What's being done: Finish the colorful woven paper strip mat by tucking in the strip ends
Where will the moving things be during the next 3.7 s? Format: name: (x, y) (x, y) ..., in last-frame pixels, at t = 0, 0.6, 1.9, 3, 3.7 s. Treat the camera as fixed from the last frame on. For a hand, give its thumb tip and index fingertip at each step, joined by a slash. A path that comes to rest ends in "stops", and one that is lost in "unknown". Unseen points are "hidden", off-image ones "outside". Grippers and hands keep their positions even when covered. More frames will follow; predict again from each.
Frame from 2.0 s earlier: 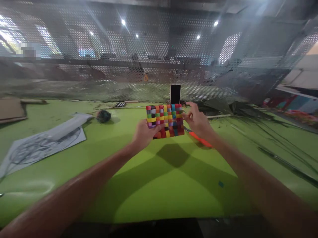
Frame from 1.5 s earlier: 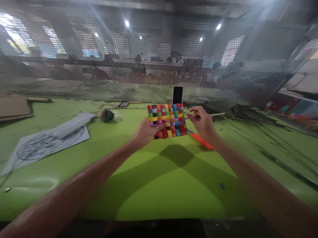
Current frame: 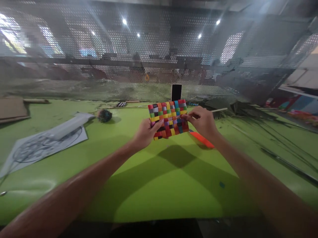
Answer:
thin wooden stick: (199, 114) (204, 113) (196, 114) (195, 115) (190, 117)
left hand: (167, 121)/(165, 129) (164, 121)/(163, 126) (163, 125)/(162, 128) (162, 121)/(162, 124) (162, 119)/(162, 118)
right hand: (182, 116)/(189, 120) (181, 115)/(197, 119) (184, 119)/(200, 119) (184, 113)/(194, 120) (183, 115)/(191, 121)

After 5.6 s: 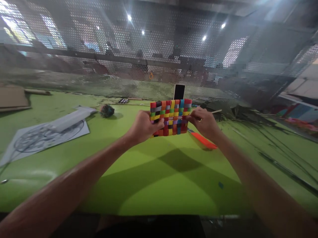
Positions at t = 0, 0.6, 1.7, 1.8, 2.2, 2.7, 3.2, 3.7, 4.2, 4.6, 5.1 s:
colorful woven paper mat: (170, 118) (168, 118) (168, 119) (166, 119) (164, 118) (165, 120) (164, 118) (166, 120) (154, 143) stops
thin wooden stick: (194, 116) (192, 117) (192, 120) (192, 120) (190, 121) (190, 123) (189, 121) (189, 121) (187, 141) (186, 144) (187, 144)
right hand: (185, 117)/(192, 123) (184, 118)/(192, 124) (190, 120)/(186, 121) (189, 120)/(187, 122) (184, 120)/(185, 122) (186, 122)/(187, 124) (184, 120)/(185, 124) (187, 121)/(188, 125) (175, 143)/(175, 146) (176, 145)/(183, 151) (177, 145)/(189, 153)

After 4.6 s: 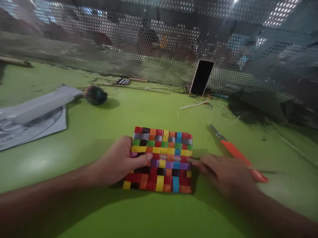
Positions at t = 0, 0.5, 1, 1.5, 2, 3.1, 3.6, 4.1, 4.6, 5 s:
colorful woven paper mat: (160, 159) (160, 159) (160, 156) (162, 157) (162, 151) (164, 159) (162, 161) (163, 159) (161, 160) (158, 160)
thin wooden stick: (214, 164) (216, 164) (214, 161) (214, 163) (200, 145) (210, 153) (207, 153) (203, 151) (210, 152) (210, 153)
left hand: (155, 159)/(151, 162) (154, 161)/(158, 155) (155, 159)/(158, 154) (155, 159)/(155, 161) (157, 157)/(153, 164) (160, 164)/(163, 160) (160, 169)/(163, 161) (159, 166)/(161, 160) stops
right hand: (197, 164)/(206, 171) (198, 163)/(216, 176) (198, 162)/(213, 173) (196, 165)/(209, 172) (174, 156)/(190, 118) (167, 157)/(180, 128) (166, 157)/(178, 129) (166, 156)/(176, 129) (164, 156)/(175, 129) (160, 155)/(173, 128)

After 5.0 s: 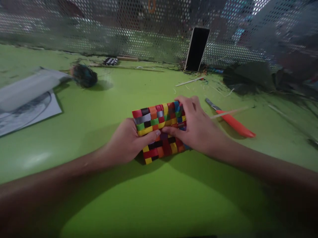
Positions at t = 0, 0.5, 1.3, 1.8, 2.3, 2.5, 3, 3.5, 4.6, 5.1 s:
colorful woven paper mat: (162, 131) (165, 124) (166, 119) (166, 118) (163, 117) (161, 114) (159, 116) (171, 111) (185, 114) (183, 114)
thin wooden stick: (209, 118) (200, 114) (202, 110) (200, 110) (200, 111) (198, 111) (199, 113) (203, 110) (225, 109) (223, 106)
left hand: (163, 135)/(163, 131) (163, 127)/(161, 122) (160, 121)/(156, 129) (161, 121)/(159, 126) (161, 119)/(156, 118) (156, 114)/(151, 116) (157, 118)/(154, 116) (158, 113)/(156, 115) (183, 114)/(178, 114) (179, 112)/(175, 112)
right hand: (164, 126)/(173, 102) (181, 119)/(186, 102) (186, 109)/(191, 103) (187, 110)/(188, 100) (186, 112)/(186, 102) (190, 112)/(190, 113) (189, 114)/(189, 118) (188, 108)/(195, 88) (182, 112)/(190, 93) (180, 111)/(192, 88)

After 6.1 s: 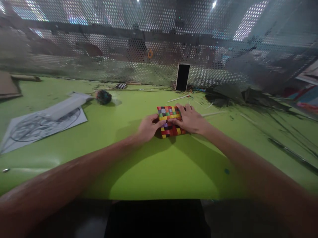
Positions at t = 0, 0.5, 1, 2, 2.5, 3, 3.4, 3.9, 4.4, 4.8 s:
colorful woven paper mat: (171, 122) (172, 120) (165, 117) (172, 118) (170, 119) (171, 116) (159, 113) (158, 113) stops
thin wooden stick: (199, 116) (197, 116) (195, 120) (203, 110) (201, 112) (195, 118) (189, 118) (188, 117) (186, 118) (185, 120)
left hand: (167, 121)/(166, 121) (163, 118)/(162, 118) (158, 113)/(157, 114) (166, 118)/(165, 120) (164, 119)/(165, 123) (160, 114)/(159, 119) (149, 105)/(151, 109) (148, 104)/(148, 108) (145, 104)/(146, 107) (145, 105)/(146, 108)
right hand: (169, 120)/(176, 106) (175, 116)/(178, 105) (178, 116)/(182, 120) (170, 118)/(183, 91) (168, 120)/(179, 97) (177, 110)/(187, 95) (183, 117)/(183, 121) (182, 117)/(179, 121) (177, 118)/(178, 123) (177, 119)/(178, 124)

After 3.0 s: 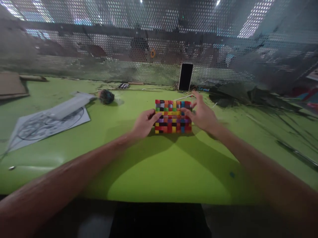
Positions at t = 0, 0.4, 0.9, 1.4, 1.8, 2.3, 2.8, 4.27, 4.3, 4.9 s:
colorful woven paper mat: (173, 116) (161, 113) (160, 113) (159, 112) (158, 114) stops
thin wooden stick: (199, 118) (192, 118) (191, 117) (189, 118) stops
left hand: (162, 114)/(161, 119) (151, 104)/(154, 108) (150, 103)/(151, 107) (148, 103)/(148, 107) (147, 105)/(148, 108) (147, 106)/(148, 108) (147, 105)/(149, 108) (147, 104)/(148, 114) stops
right hand: (180, 110)/(190, 94) (185, 117)/(186, 121) (184, 117)/(182, 121) (180, 118)/(181, 123) stops

